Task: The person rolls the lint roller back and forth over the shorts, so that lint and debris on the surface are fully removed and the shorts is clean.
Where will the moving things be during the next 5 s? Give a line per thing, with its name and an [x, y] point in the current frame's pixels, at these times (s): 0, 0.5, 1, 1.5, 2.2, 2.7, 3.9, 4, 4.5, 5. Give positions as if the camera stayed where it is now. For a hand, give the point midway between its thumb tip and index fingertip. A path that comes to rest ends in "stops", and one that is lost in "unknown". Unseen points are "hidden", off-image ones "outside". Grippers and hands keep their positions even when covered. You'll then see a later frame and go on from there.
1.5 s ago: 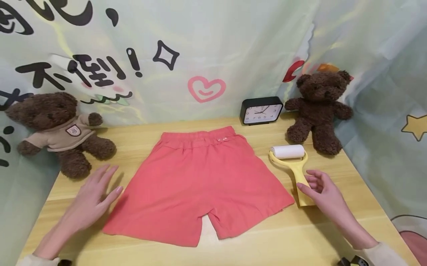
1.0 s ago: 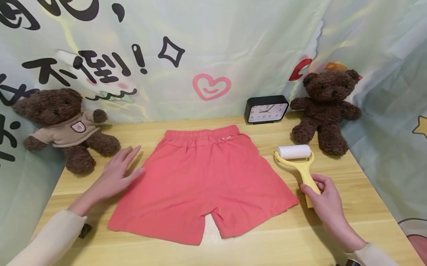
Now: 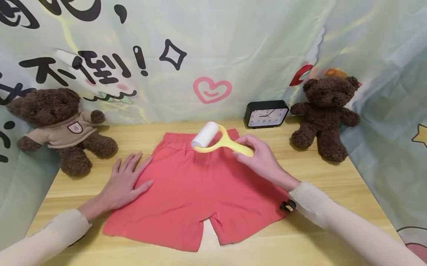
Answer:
yellow-handled lint roller: [223, 142] [184, 140] [173, 142] [178, 141] [205, 141] [230, 138] [290, 141] [295, 140] [275, 144] [236, 152]
left hand: [154, 170] [151, 174] [153, 172] [153, 172] [153, 172] [154, 172] [154, 173] [153, 173] [141, 192] [135, 203]
right hand: [237, 149] [196, 145] [183, 148] [188, 147] [217, 145] [244, 142] [304, 146] [310, 146] [291, 150] [252, 159]

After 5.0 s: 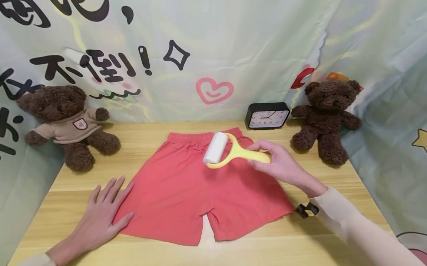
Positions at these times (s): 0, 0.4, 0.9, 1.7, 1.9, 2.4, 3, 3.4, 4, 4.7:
yellow-handled lint roller: [236, 151] [192, 164] [154, 171] [163, 172] [169, 171] [184, 171] [212, 168] [229, 166] [249, 163] [277, 162]
right hand: [251, 159] [205, 170] [166, 177] [173, 177] [180, 175] [197, 174] [225, 171] [243, 169] [262, 166] [291, 165]

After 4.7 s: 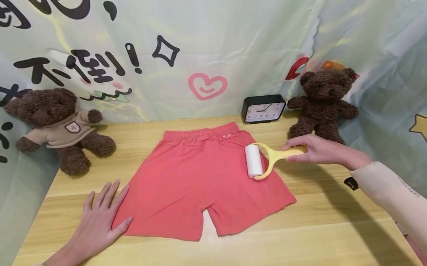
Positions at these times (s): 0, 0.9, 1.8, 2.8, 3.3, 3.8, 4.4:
yellow-handled lint roller: [274, 156] [300, 157] [252, 168] [136, 204] [137, 206] [134, 203] [139, 205]
left hand: [133, 203] [133, 204] [107, 210] stops
right hand: [288, 158] [319, 160] [269, 176] [149, 212] [149, 213] [146, 210] [153, 210]

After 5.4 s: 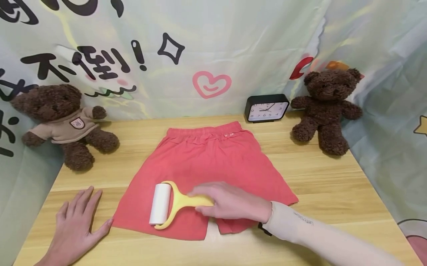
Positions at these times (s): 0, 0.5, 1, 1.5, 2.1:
yellow-handled lint roller: [179, 201] [202, 198] [223, 194] [236, 192] [257, 187]
right hand: [195, 204] [218, 203] [240, 197] [254, 194] [273, 190]

